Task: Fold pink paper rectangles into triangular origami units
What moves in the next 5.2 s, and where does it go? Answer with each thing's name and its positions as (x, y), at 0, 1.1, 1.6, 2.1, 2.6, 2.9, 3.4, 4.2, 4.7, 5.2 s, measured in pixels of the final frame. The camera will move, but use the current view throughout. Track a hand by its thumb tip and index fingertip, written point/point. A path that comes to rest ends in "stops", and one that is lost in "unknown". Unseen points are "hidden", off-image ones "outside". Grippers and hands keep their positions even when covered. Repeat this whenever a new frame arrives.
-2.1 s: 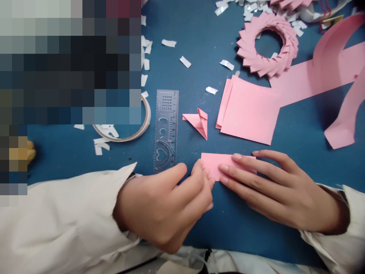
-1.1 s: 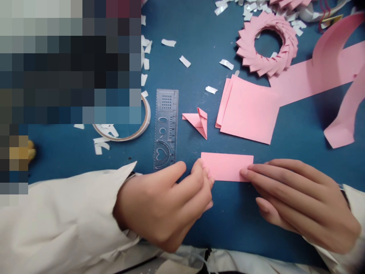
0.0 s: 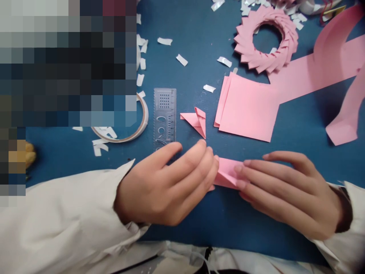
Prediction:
pink paper sheet: (226, 173) (240, 206) (227, 192) (226, 177) (226, 174) stops
left hand: (208, 188)/(219, 167) (212, 225)/(213, 208) (206, 209)/(213, 195) (209, 191)/(202, 187) (200, 174)/(194, 179) (206, 211)/(224, 194) (203, 209)/(224, 189) (207, 205)/(222, 188) (208, 205)/(222, 185) (205, 205)/(219, 186)
right hand: (248, 192)/(238, 186) (269, 198)/(244, 194) (262, 219)/(242, 205) (247, 189)/(252, 190) (244, 173)/(253, 176) (245, 171)/(251, 174) (247, 173)/(246, 165) (243, 187)/(241, 181) (242, 209)/(235, 190) (240, 210)/(230, 188)

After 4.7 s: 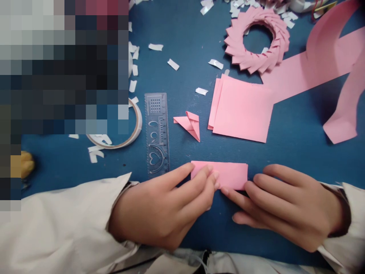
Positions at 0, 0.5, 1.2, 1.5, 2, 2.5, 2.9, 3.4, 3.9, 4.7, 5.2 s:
pink paper sheet: (220, 176) (220, 176) (219, 175) (220, 176) (220, 176) (220, 176) (219, 176) (216, 173) (216, 172) (225, 191) (223, 191)
left hand: (204, 210)/(218, 188) (202, 209)/(214, 190) (203, 212)/(217, 191) (207, 221)/(224, 202) (206, 223)/(227, 205) (202, 217)/(228, 205) (204, 219)/(232, 206) (207, 207)/(225, 185) (199, 214)/(199, 198) (200, 226)/(210, 199) (200, 230)/(217, 202)
right hand: (239, 213)/(230, 193) (237, 213)/(226, 191) (248, 203)/(252, 208) (252, 202)/(239, 193) (251, 198)/(239, 191) (252, 196)/(246, 190) (254, 195)/(247, 191) (240, 192)/(235, 180) (240, 191)/(236, 182) (245, 186)/(246, 171) (247, 176)/(255, 178)

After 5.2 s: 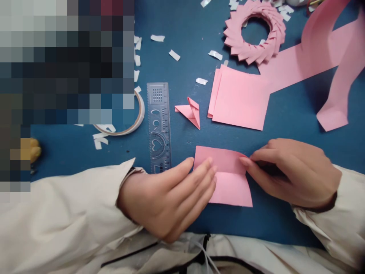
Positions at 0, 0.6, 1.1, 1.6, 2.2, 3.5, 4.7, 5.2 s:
left hand: (200, 209)/(216, 184) (212, 219)/(219, 180) (212, 215)/(218, 181) (212, 214)/(218, 180) (211, 211)/(216, 181) (211, 211)/(217, 181) (212, 212)/(220, 179) (214, 209)/(220, 178)
right hand: (244, 161)/(252, 162) (249, 183)/(234, 175) (246, 183)/(233, 176) (250, 187)/(231, 183) (240, 178)/(233, 172) (236, 172)/(226, 161) (239, 171)/(225, 160) (239, 172)/(225, 163)

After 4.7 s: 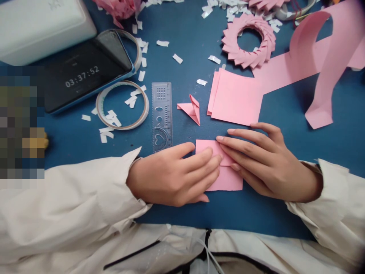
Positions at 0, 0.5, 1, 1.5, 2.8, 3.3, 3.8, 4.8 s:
left hand: (211, 200)/(218, 171) (212, 198)/(218, 170) (212, 197)/(217, 172) (211, 197)/(218, 172) (201, 155)/(202, 138) (204, 159)/(193, 149) (201, 157)/(198, 146) (200, 153)/(196, 147)
right hand: (236, 164)/(223, 153) (236, 165)/(223, 157) (230, 175)/(223, 153) (231, 169)/(227, 155) (234, 169)/(244, 174) (234, 165)/(228, 160) (236, 164)/(225, 158) (237, 165)/(218, 159)

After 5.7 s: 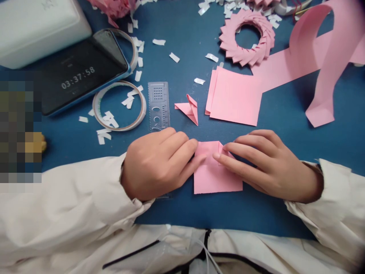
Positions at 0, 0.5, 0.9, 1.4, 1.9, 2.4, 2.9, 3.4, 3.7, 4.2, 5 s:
left hand: (201, 155)/(190, 154) (198, 153)/(193, 150) (201, 168)/(207, 160) (201, 175)/(212, 167) (204, 176)/(214, 165) (203, 178)/(215, 165) (204, 176)/(214, 165) (202, 176)/(212, 166) (203, 174)/(214, 163) (202, 178)/(214, 164) (203, 181)/(207, 170)
right hand: (237, 165)/(218, 156) (235, 165)/(219, 156) (236, 164)/(222, 154) (233, 165)/(226, 158) (236, 167)/(226, 159) (235, 165)/(227, 155) (234, 161)/(221, 148) stops

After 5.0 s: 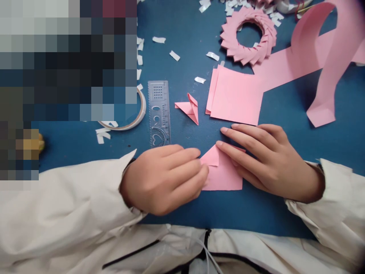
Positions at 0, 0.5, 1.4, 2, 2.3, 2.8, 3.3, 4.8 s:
left hand: (203, 181)/(207, 170) (203, 174)/(215, 162) (209, 183)/(220, 160) (213, 188)/(222, 163) (213, 188)/(222, 164) (209, 183)/(221, 163) (208, 182)/(220, 163) (206, 181)/(216, 167)
right hand: (235, 160)/(219, 146) (237, 166)/(228, 155) (242, 171)/(227, 162) (241, 170)/(225, 161) (242, 169)/(225, 160) (239, 169)/(225, 159) (239, 163)/(222, 155) (234, 164)/(226, 153)

